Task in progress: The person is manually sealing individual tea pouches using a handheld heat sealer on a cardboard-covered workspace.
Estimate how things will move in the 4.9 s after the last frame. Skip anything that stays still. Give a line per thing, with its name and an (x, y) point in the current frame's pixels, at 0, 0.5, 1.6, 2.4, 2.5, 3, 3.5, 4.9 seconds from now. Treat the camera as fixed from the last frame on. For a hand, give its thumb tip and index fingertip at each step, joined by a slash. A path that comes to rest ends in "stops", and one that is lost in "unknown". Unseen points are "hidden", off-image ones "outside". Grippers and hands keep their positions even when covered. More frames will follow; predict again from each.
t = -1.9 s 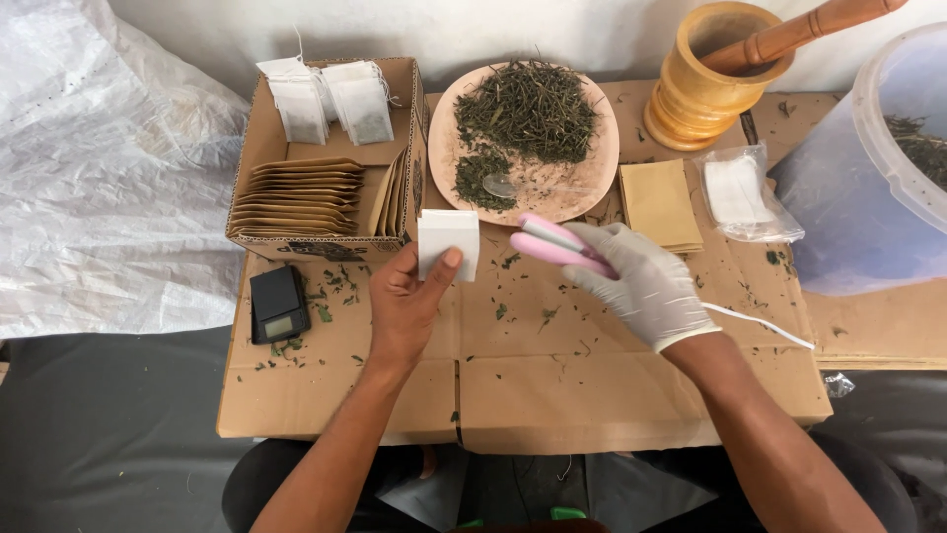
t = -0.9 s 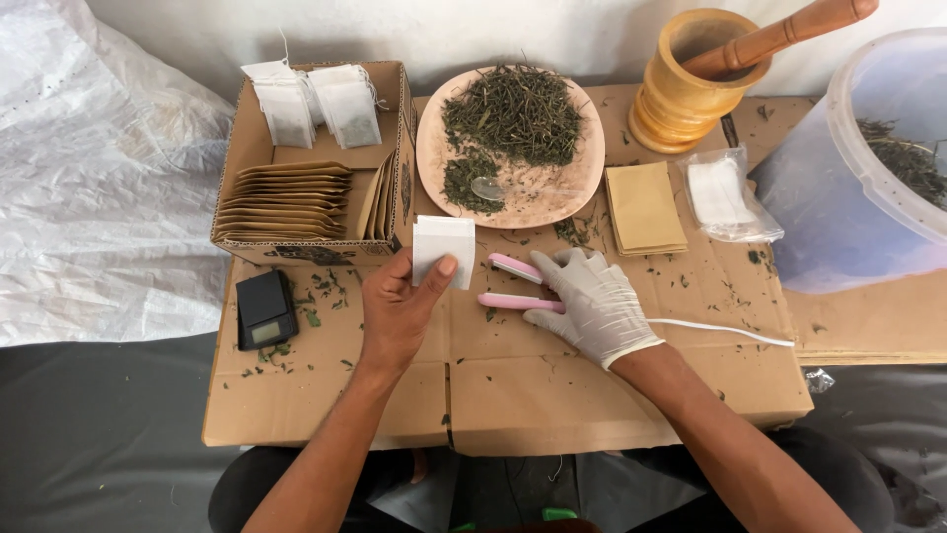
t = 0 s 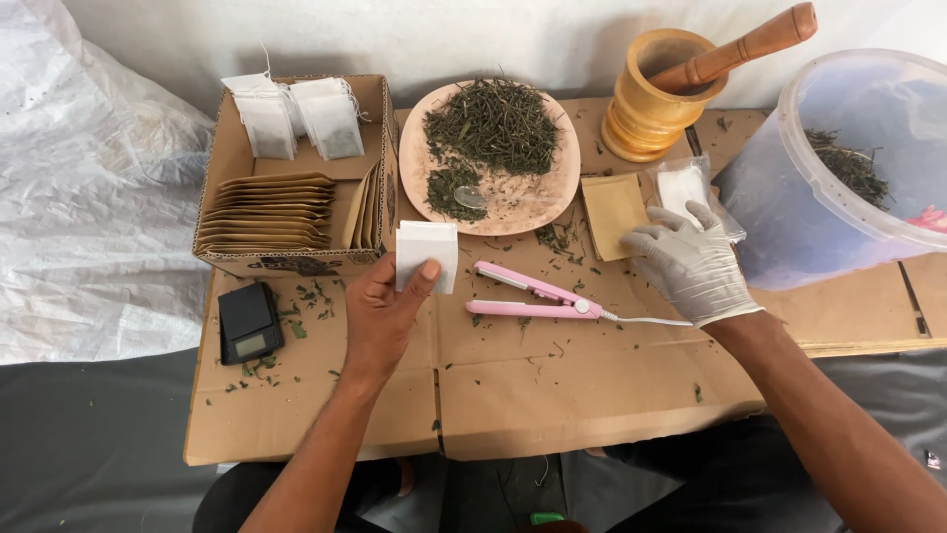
white filled tea bag: (426, 256) (436, 266) (483, 310) (543, 243) (579, 220) (510, 314) (498, 312) hidden
brown kraft paper pouch: (616, 215) (642, 182) (458, 325) (462, 304) (461, 306) (474, 308) (472, 307) (502, 343)
left hand: (433, 264)/(429, 267) (439, 280)/(446, 253) (485, 327)/(482, 325) (475, 310)/(470, 317) (472, 308)/(461, 326) (492, 330)/(458, 353) (486, 310)/(475, 325) (522, 379)/(523, 290)
right hand: (637, 262)/(629, 244) (722, 187)/(677, 182) (508, 283)/(489, 271) (585, 246)/(562, 239) (578, 249)/(574, 233) (505, 325)/(507, 320) (491, 330)/(508, 333) (513, 337)/(504, 311)

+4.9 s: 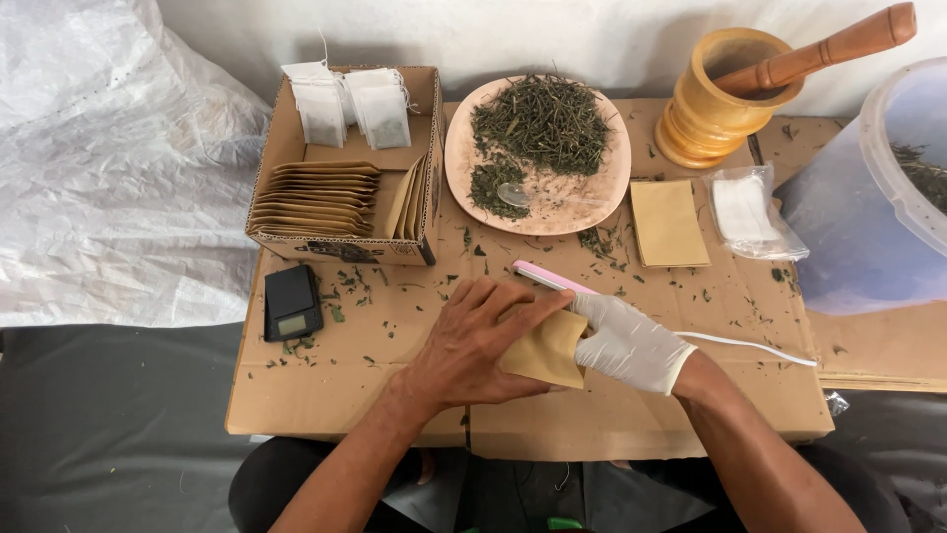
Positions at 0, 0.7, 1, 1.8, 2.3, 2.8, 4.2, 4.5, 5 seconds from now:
white filled tea bag: hidden hidden hidden (585, 291) (587, 278) (575, 273) (549, 282) stops
brown kraft paper pouch: (543, 348) (545, 352) (549, 357) (520, 311) (521, 306) (518, 300) (513, 290) (512, 291) (518, 296)
left hand: (559, 386)/(569, 296) (564, 402)/(570, 300) (566, 415)/(576, 301) (545, 344)/(523, 268) (555, 346)/(519, 262) (551, 341)/(511, 256) (540, 329)/(499, 249) (536, 317)/(500, 252) (536, 317)/(504, 259)
right hand: (551, 341)/(543, 314) (543, 331)/(537, 308) (543, 334)/(538, 312) (571, 295)/(567, 273) (595, 279)/(597, 255) (590, 263)/(595, 247) (558, 284)/(568, 227) (546, 288)/(551, 255) (551, 298)/(540, 282)

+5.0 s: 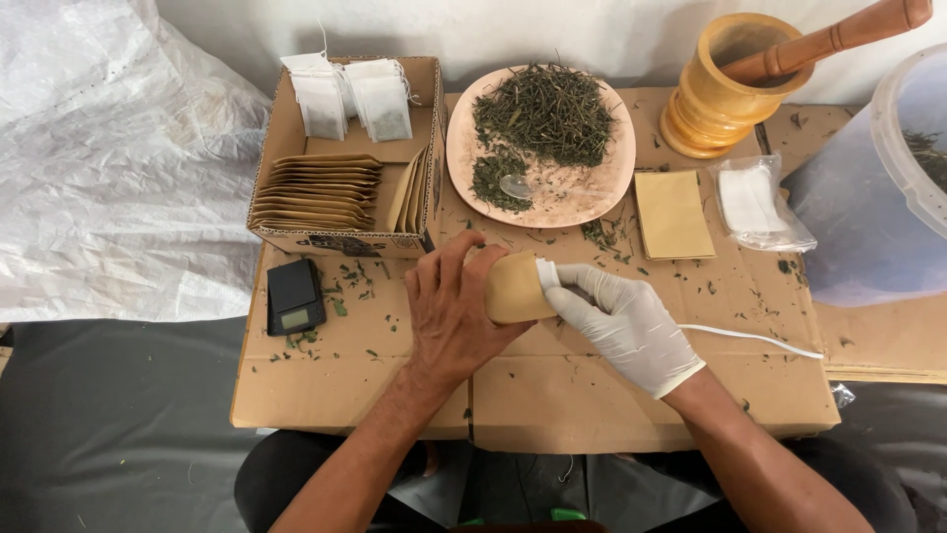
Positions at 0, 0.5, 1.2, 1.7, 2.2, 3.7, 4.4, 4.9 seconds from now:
brown kraft paper pouch: (518, 287) (522, 297) (524, 289) (516, 301) (525, 270) (528, 334) (516, 348) (516, 340)
left hand: (537, 308)/(504, 250) (544, 315)/(518, 261) (438, 254)/(511, 262) (437, 273)/(508, 254) (497, 284)/(503, 265) (510, 286)/(515, 278) (497, 282)/(510, 270) (498, 283)/(506, 275)
right hand: (551, 289)/(540, 273) (526, 305)/(514, 272) (549, 317)/(530, 294) (528, 314)/(503, 282) (579, 284)/(581, 248) (537, 289)/(540, 291) (545, 298)/(532, 286) (543, 289)/(540, 286)

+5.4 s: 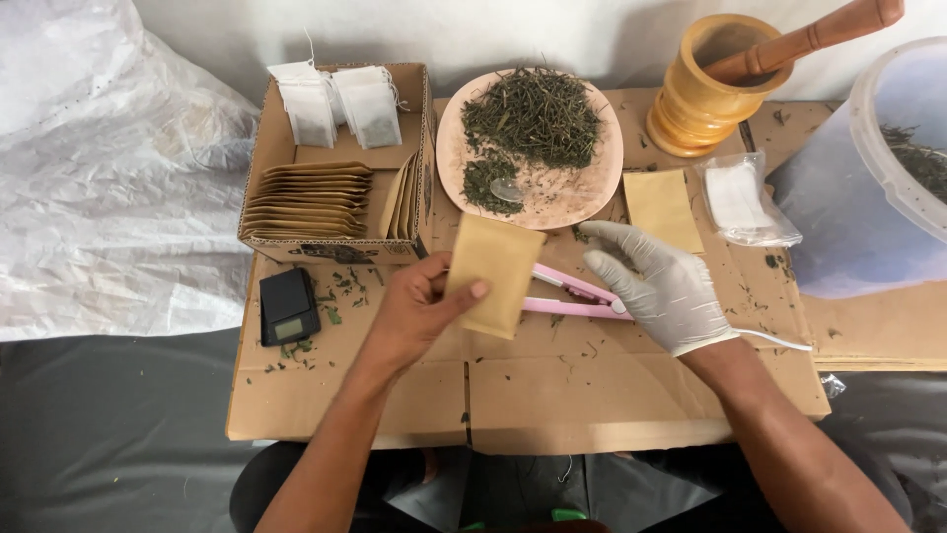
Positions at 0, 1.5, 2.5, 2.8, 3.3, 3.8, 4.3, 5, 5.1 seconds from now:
pink handheld heat sealer: (574, 296) (596, 266) (560, 284) (558, 283) (556, 282) (540, 300) (536, 298) stops
brown kraft paper pouch: (491, 275) (466, 271) (515, 304) (515, 307) (517, 312) (508, 332) stops
left hand: (489, 286)/(488, 269) (457, 271)/(458, 269) (503, 308)/(505, 304) (508, 309)/(508, 306) (513, 308)/(515, 292) (514, 313)/(513, 268) (509, 308)/(510, 274) (508, 300)/(509, 264) (506, 300)/(506, 265)
right hand: (593, 251)/(594, 224) (577, 306)/(586, 237) (550, 319)/(554, 266) (548, 312)/(552, 269) (549, 311)/(550, 271) (538, 325)/(535, 281) (535, 323)/(533, 278) (542, 310)/(537, 273) (541, 309)/(537, 273)

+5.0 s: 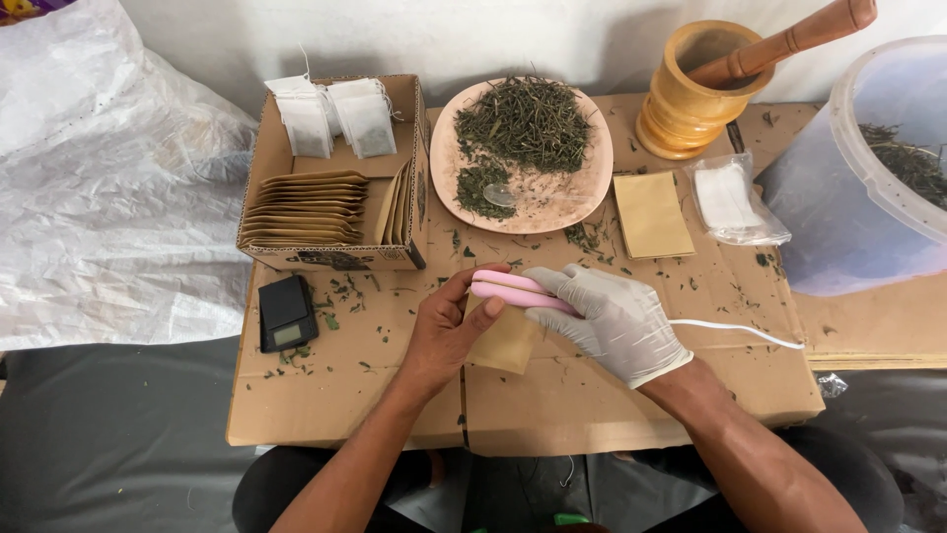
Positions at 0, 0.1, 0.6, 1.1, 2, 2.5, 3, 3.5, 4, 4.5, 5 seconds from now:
pink handheld heat sealer: (528, 293) (529, 293) (529, 287) (530, 283) (531, 284) (531, 284) (531, 278) (555, 242) stops
brown kraft paper pouch: (502, 333) (504, 334) (504, 329) (505, 325) (504, 324) (503, 324) (501, 313) (522, 277) stops
left hand: (502, 300)/(504, 265) (500, 300)/(500, 266) (514, 309)/(508, 261) (522, 318)/(516, 322) (517, 317)/(515, 323) (514, 317)/(512, 321) (517, 314)/(520, 290) (536, 267)/(531, 276) (532, 264)/(530, 269) (536, 267)/(538, 267) (536, 267)/(540, 269)
right hand: (536, 310)/(531, 274) (536, 309)/(531, 273) (538, 303)/(534, 267) (540, 298)/(539, 268) (539, 300)/(538, 268) (537, 300)/(537, 267) (533, 301)/(539, 260) (559, 253)/(563, 229) (552, 253)/(546, 237) (557, 260)/(548, 251) (557, 259)/(547, 249)

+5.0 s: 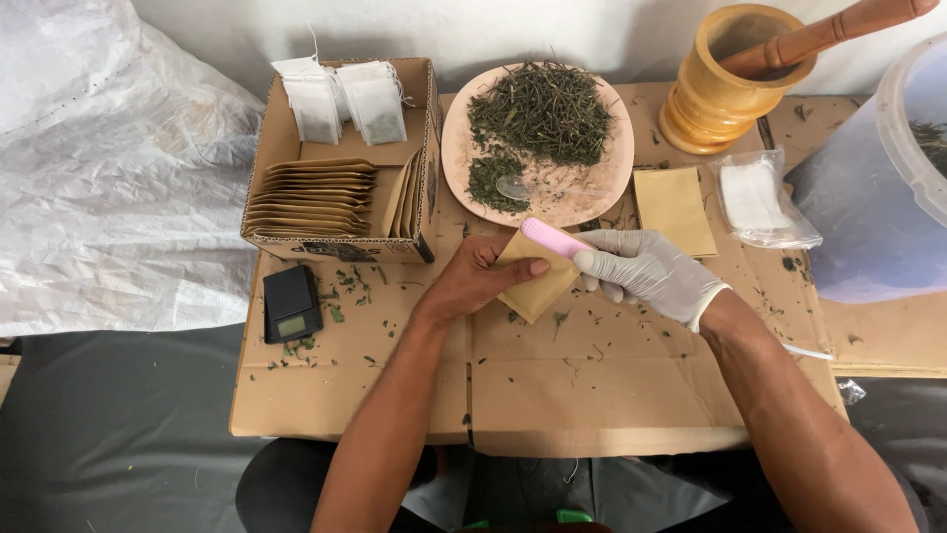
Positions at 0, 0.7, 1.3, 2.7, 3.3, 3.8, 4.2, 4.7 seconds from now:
right hand: (569, 257)/(559, 245) (575, 248)/(579, 220) (565, 256)/(577, 221) (570, 252)/(580, 221) (567, 255)/(578, 223) (570, 255)/(579, 224) (568, 256)/(577, 226) (560, 261)/(569, 228)

